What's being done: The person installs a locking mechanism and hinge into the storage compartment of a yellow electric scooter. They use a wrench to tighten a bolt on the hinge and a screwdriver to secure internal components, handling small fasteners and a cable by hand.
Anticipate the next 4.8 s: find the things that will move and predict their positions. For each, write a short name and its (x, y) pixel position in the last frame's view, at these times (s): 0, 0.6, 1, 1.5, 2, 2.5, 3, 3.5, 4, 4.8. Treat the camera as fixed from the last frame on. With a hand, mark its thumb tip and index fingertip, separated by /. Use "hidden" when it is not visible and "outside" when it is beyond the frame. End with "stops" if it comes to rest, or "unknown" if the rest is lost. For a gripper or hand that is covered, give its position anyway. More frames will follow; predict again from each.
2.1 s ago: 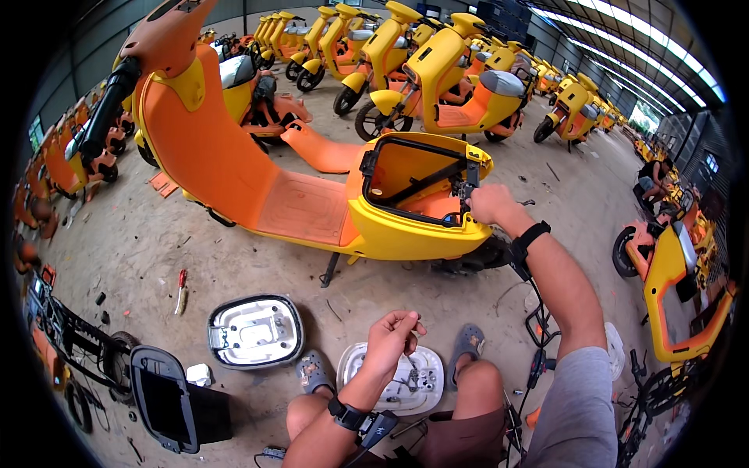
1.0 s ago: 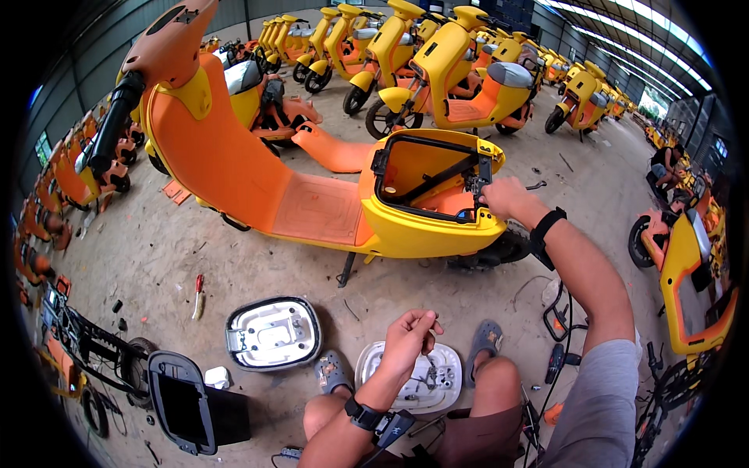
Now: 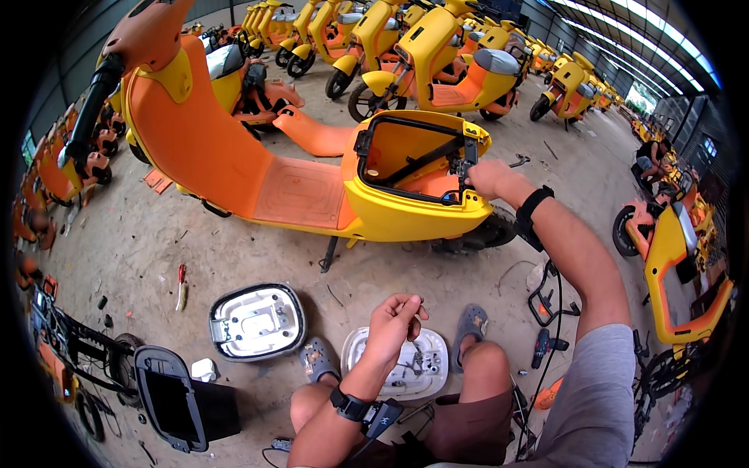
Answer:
metal combination wrench: (497, 170) (492, 152) (497, 168) (495, 162) (499, 166) (511, 168) (460, 303) (471, 311) (430, 325) (405, 276)
small dark bolt: (415, 303) (413, 301) (413, 301) (415, 300) (419, 300) (411, 302) (399, 362) hidden hidden hidden
right hand: (469, 187)/(481, 185) (472, 183)/(478, 178) (470, 185)/(482, 184) (471, 186)/(482, 181) (470, 184)/(484, 184) (503, 148)/(507, 168) (470, 268)/(463, 292) (477, 271)/(471, 294) (477, 275)/(475, 291) (418, 357)/(411, 356)

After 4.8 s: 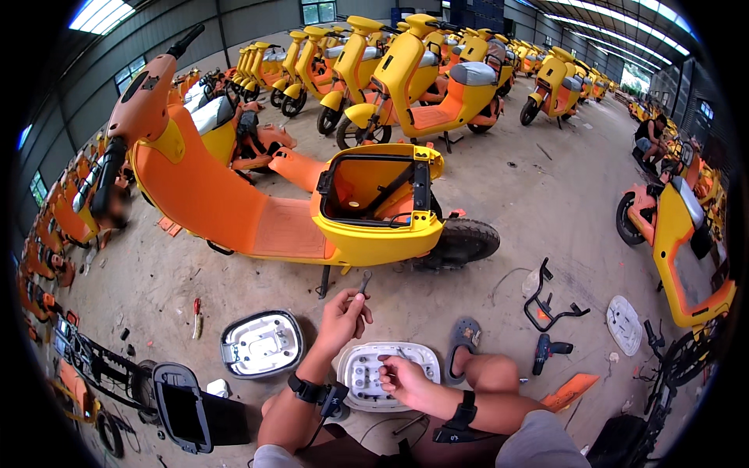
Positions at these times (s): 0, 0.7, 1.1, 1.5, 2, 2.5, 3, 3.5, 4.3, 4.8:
metal combination wrench: (360, 292) (386, 199) (390, 201) (389, 197) (410, 232) (421, 234) (426, 231) (444, 219) (404, 171) (384, 195)
left hand: (365, 294)/(373, 300) (399, 201)/(387, 209) (401, 201)/(393, 199) (402, 198)/(386, 206) (418, 212)/(411, 231) (429, 227)/(425, 238) (432, 250)/(420, 240) (460, 229)/(459, 221) (416, 167)/(408, 144) (375, 185)/(364, 186)
right hand: (387, 366)/(382, 365) (380, 326)/(372, 326) (355, 335)/(349, 335) (390, 298)/(383, 294) (425, 284)/(426, 277) (415, 287)/(414, 281) (408, 290)/(404, 285) (407, 291)/(402, 287) (407, 294)/(400, 289) (403, 294)/(396, 290)

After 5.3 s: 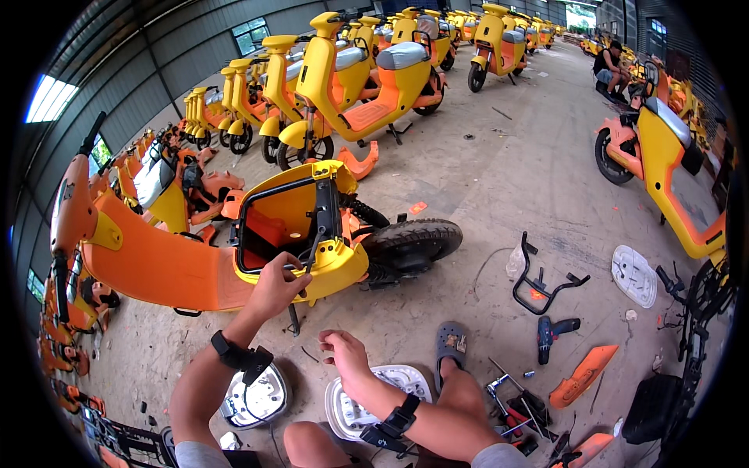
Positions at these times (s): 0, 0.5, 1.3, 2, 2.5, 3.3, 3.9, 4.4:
metal combination wrench: (311, 255) (330, 257) (356, 206) (295, 242) (303, 250) (355, 246) (318, 198) (291, 252)
left hand: (308, 274)/(298, 269) (346, 274)/(338, 269) (374, 198)/(364, 193) (276, 243)/(270, 250) (287, 276)/(284, 266) (374, 264)/(370, 250) (332, 176)/(326, 166) (270, 240)/(273, 258)
right hand: (328, 338)/(320, 336) (324, 340)/(317, 339) (332, 342)/(323, 340) (317, 347)/(307, 346) (316, 346)/(308, 345) (323, 349)/(314, 348) (328, 352)/(319, 351) (331, 346)/(322, 344)

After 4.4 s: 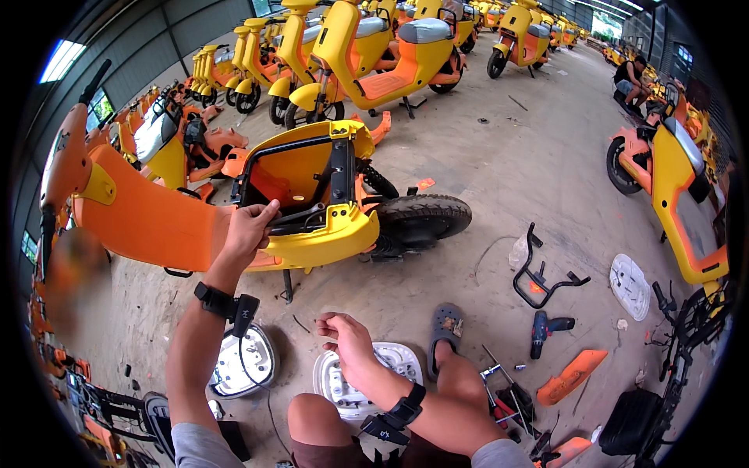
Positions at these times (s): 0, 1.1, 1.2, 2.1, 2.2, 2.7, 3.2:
metal combination wrench: (297, 215) (340, 320) (335, 320) (344, 297) (341, 292) (304, 213) (307, 192)
left hand: (276, 201)/(276, 220) (339, 196)/(331, 193) (334, 193)/(327, 191) (339, 335)/(337, 306) (335, 322)/(332, 301) (317, 207)/(301, 217) (316, 190)/(302, 196)
right hand: (332, 321)/(322, 317) (340, 309)/(324, 307) (336, 309)/(319, 308) (350, 289)/(337, 279) (346, 293)/(330, 284) (338, 295)/(327, 288) (333, 306)/(323, 296)

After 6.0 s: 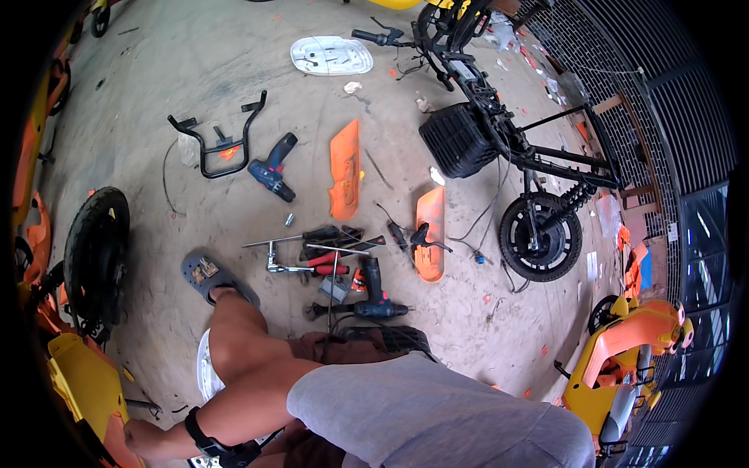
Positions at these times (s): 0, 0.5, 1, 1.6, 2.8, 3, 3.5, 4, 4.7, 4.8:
right hand: (131, 440)/(133, 442) (119, 425)/(121, 428) (126, 441)/(137, 450) (143, 445)/(147, 453) (149, 435)/(151, 443) (144, 432)/(146, 439) (142, 436)/(144, 442) (144, 439)/(147, 446) (144, 427)/(143, 433) (148, 431)/(148, 436)

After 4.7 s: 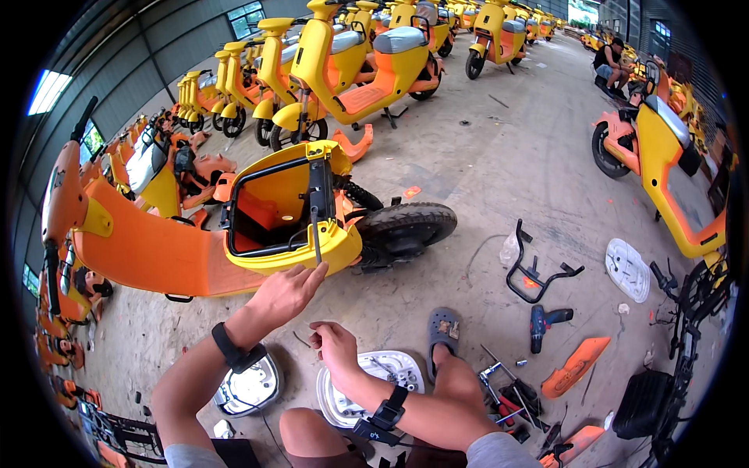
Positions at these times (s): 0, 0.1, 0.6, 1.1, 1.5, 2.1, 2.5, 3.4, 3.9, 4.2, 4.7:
metal combination wrench: (317, 238) (319, 239) (357, 205) (324, 168) (286, 202) (299, 243) (328, 239) (291, 200) (314, 239) (343, 223) (279, 201)
left hand: (308, 290)/(321, 264) (322, 283)/(333, 261) (380, 219)/(383, 211) (336, 150)/(329, 146) (265, 182)/(258, 188) (294, 277)/(282, 276) (340, 274)/(329, 260) (271, 178)/(264, 185) (322, 277)/(323, 262) (369, 238)/(367, 229) (272, 179)/(264, 184)
right hand: (317, 328)/(308, 327) (315, 332)/(306, 331) (314, 334)/(304, 332) (317, 326)/(308, 324) (312, 327)/(303, 326) (299, 343)/(291, 343) (305, 346)/(296, 347) (304, 338)/(295, 336) (299, 347)/(291, 348) (309, 347)/(300, 346) (311, 332)/(301, 330)

